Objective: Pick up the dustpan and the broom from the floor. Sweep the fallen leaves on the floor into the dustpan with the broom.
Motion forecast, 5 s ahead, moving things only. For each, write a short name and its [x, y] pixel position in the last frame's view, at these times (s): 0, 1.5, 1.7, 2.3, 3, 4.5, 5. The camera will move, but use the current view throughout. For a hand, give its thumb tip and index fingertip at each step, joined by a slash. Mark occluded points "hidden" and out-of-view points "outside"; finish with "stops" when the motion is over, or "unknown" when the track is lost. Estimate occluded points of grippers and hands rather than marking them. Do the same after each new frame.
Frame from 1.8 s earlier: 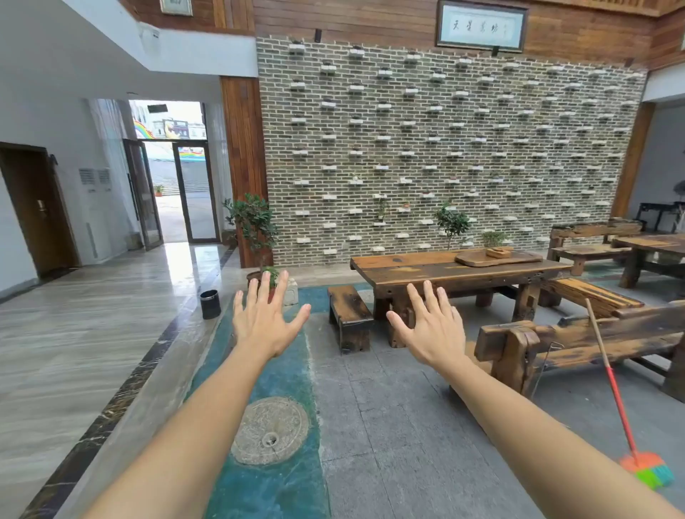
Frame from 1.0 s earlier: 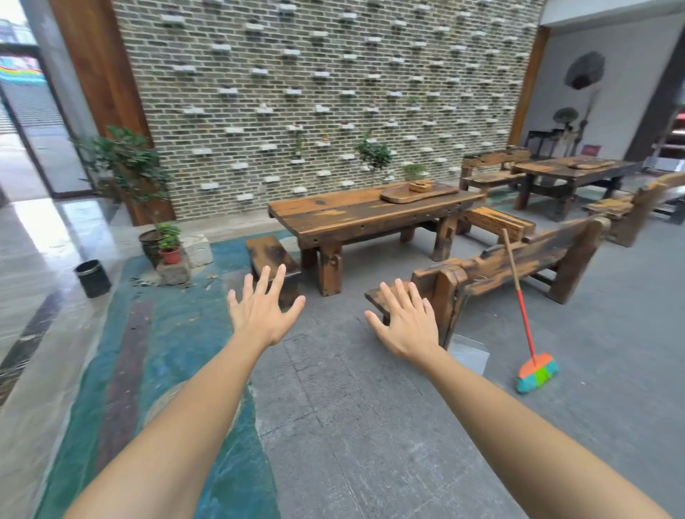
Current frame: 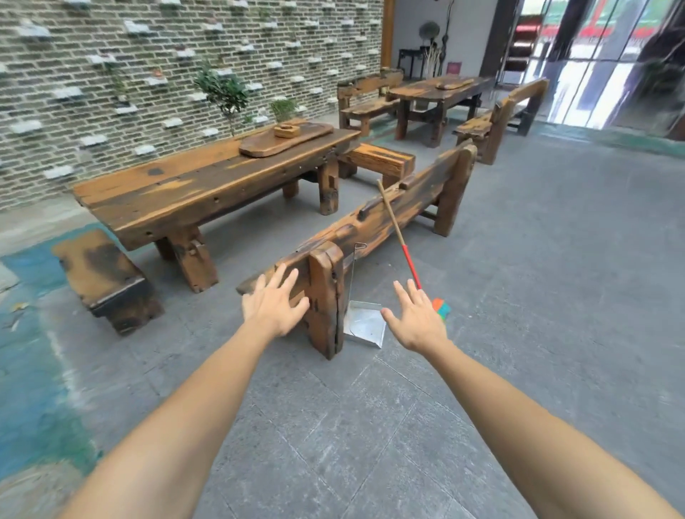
broom with orange head and red wooden handle: [408, 255] [408, 255] [408, 255] [406, 263] [417, 273] [416, 291] [396, 315]
silver metal dustpan: [364, 323] [364, 323] [364, 323] [365, 318] [366, 321] [390, 348] [376, 393]
left hand: [306, 297]/[296, 269] [373, 218]/[367, 202] [368, 226]/[363, 211] [359, 244]/[362, 245] [372, 244]/[367, 249] [396, 268]/[408, 271] [375, 310]/[394, 315]
right hand: [384, 308]/[398, 282] [414, 212]/[421, 211] [406, 212]/[413, 212] [398, 213]/[398, 215] [403, 228]/[402, 229] [439, 258]/[440, 256] [424, 280]/[422, 280]

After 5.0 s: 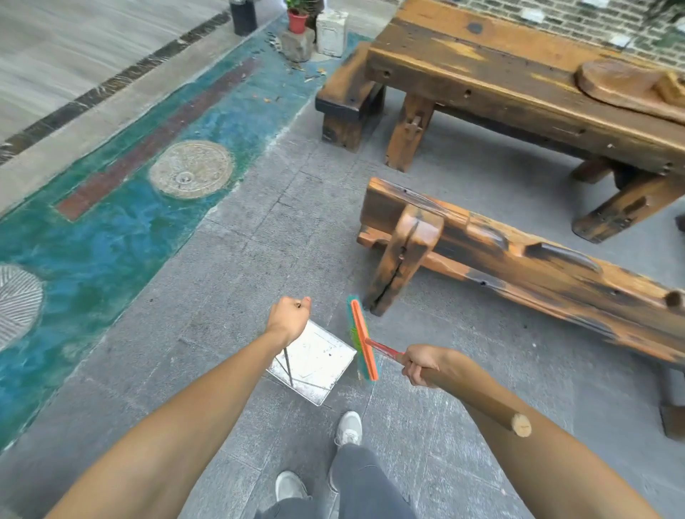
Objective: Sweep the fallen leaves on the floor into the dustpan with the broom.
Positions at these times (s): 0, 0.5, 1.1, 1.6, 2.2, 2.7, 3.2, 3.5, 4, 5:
broom with orange head and red wooden handle: [398, 356] [335, 250] [292, 155] [275, 106] [269, 58] [258, 29] [250, 22] [238, 22] [214, 28] [187, 42]
silver metal dustpan: [314, 361] [264, 269] [228, 183] [211, 129] [212, 63] [203, 38] [199, 30] [179, 26] [143, 27] [132, 36]
left hand: [306, 298]/[296, 321] [241, 219]/[233, 234] [198, 134]/[192, 137] [188, 75]/[180, 75] [186, 20]/[180, 13] outside outside outside outside outside
right hand: [411, 366]/[403, 362] [337, 250]/[339, 247] [293, 147]/[291, 146] [274, 100]/[273, 102] [264, 44]/[268, 54] [253, 16]/[253, 19] [244, 5]/[250, 12] [236, 3]/[239, 10] [213, 6]/[214, 14] [188, 17]/[185, 25]

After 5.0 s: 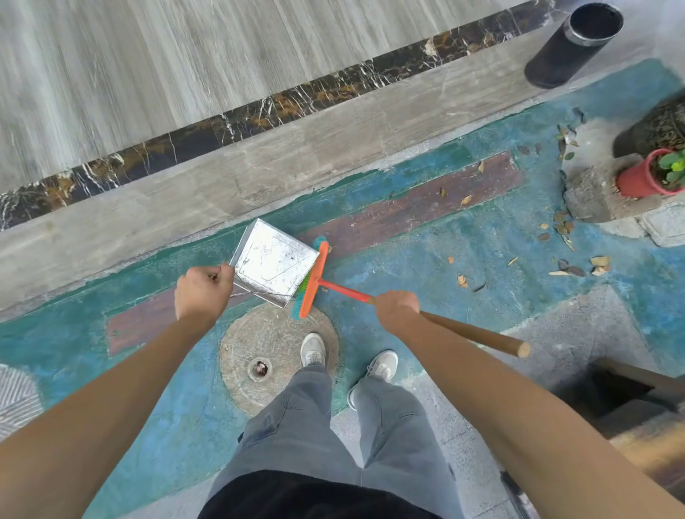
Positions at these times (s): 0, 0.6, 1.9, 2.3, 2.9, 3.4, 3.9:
broom with orange head and red wooden handle: [367, 299] [462, 275] [578, 286] [620, 280] [577, 136] [564, 146] [589, 227]
silver metal dustpan: [272, 262] [334, 253] [438, 213] [463, 199] [478, 106] [496, 68] [539, 83]
left hand: [223, 266]/[214, 295] [291, 240]/[293, 271] [395, 190]/[399, 207] [420, 165]/[422, 182] [441, 74]/[443, 85] [471, 49]/[470, 57] [508, 52]/[505, 52]
right hand: [391, 311]/[379, 301] [491, 281]/[484, 279] [599, 295]/[594, 294] [643, 296]/[645, 298] [592, 161]/[596, 169] [579, 162]/[569, 167] [609, 252]/[601, 262]

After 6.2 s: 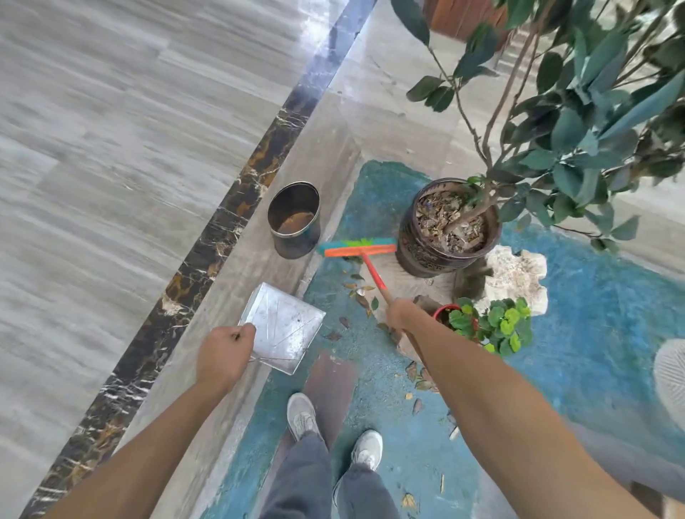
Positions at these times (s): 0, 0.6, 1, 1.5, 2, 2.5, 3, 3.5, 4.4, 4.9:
broom with orange head and red wooden handle: [383, 289] [409, 381] [425, 358] [420, 340] [420, 351] [404, 398] [398, 450] [397, 469] [387, 510] outside
silver metal dustpan: [283, 327] [311, 341] [330, 365] [315, 376] [300, 389] [285, 409] [241, 465] [250, 472] outside outside
dry fallen leaves: [387, 340] [433, 375] [395, 351] [394, 352] [380, 353] [370, 366] [360, 432] [354, 437] outside outside
left hand: [247, 329]/[234, 352] [274, 328]/[266, 350] [256, 360]/[252, 386] [252, 372]/[251, 400] [240, 377]/[236, 407] [211, 411]/[200, 446] [185, 446]/[181, 479] [191, 458]/[193, 487] outside outside
right hand: [392, 324]/[397, 310] [436, 435]/[425, 384] [455, 404]/[440, 366] [432, 368]/[422, 351] [446, 385]/[435, 355] [436, 445]/[420, 410] [438, 508]/[437, 498] outside/[407, 468] outside/[418, 509] outside

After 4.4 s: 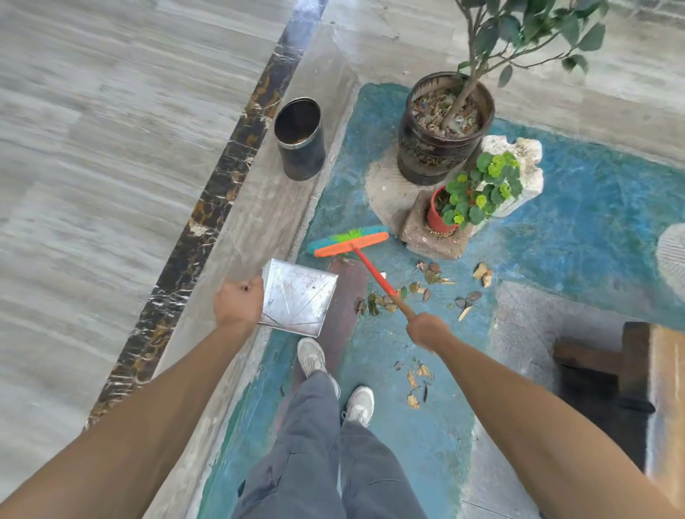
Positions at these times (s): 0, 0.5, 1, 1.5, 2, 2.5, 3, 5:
broom with orange head and red wooden handle: [392, 293] [454, 362] [471, 326] [497, 355] [474, 320] [500, 358] [582, 323] [519, 353]
silver metal dustpan: [296, 297] [296, 345] [338, 329] [359, 318] [338, 306] [335, 294] [387, 280] [385, 352]
dry fallen leaves: [394, 301] [406, 316] [427, 319] [432, 315] [422, 311] [430, 310] [467, 310] [468, 344]
left hand: [256, 279]/[249, 302] [248, 328]/[241, 352] [288, 320]/[281, 344] [310, 300]/[301, 318] [298, 295]/[288, 308] [305, 274]/[296, 290] [347, 261]/[340, 284] [338, 351]/[336, 374]
right hand: [424, 323]/[418, 292] [491, 396]/[484, 373] [488, 353]/[491, 368] [521, 375]/[512, 358] [494, 351]/[493, 344] [524, 400]/[515, 409] [600, 350]/[592, 362] [547, 415]/[544, 400]

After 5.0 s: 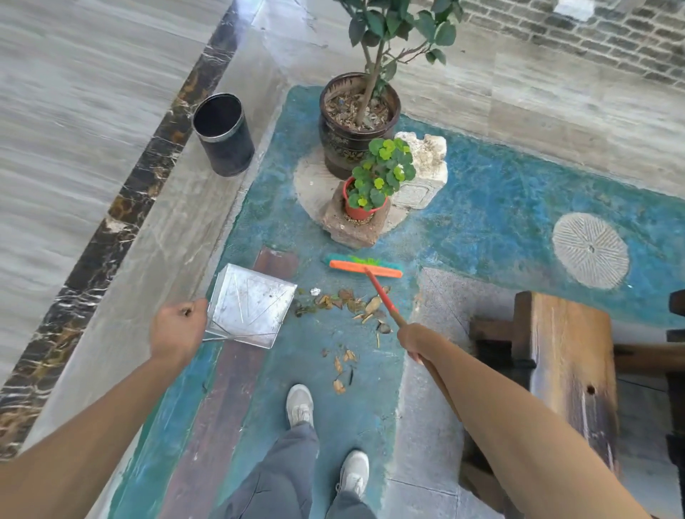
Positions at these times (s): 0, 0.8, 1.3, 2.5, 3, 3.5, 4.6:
broom with orange head and red wooden handle: [392, 309] [352, 340] [350, 387] [370, 467] [413, 423] [400, 487] [424, 452]
silver metal dustpan: [249, 306] [226, 394] [225, 427] [223, 496] [244, 486] [263, 497] [319, 461]
dry fallen leaves: [348, 305] [348, 305] [342, 370] [333, 412] [351, 423] [349, 440] [370, 420]
left hand: [199, 307]/[189, 326] [158, 408]/[149, 438] [160, 441]/[149, 468] [186, 492]/outside [194, 497]/outside [230, 502]/outside [306, 442]/[290, 478]
right hand: [411, 360]/[414, 351] [379, 373]/[378, 380] [387, 436]/[389, 435] outside [424, 472]/[424, 467] outside [438, 494]/[436, 484]

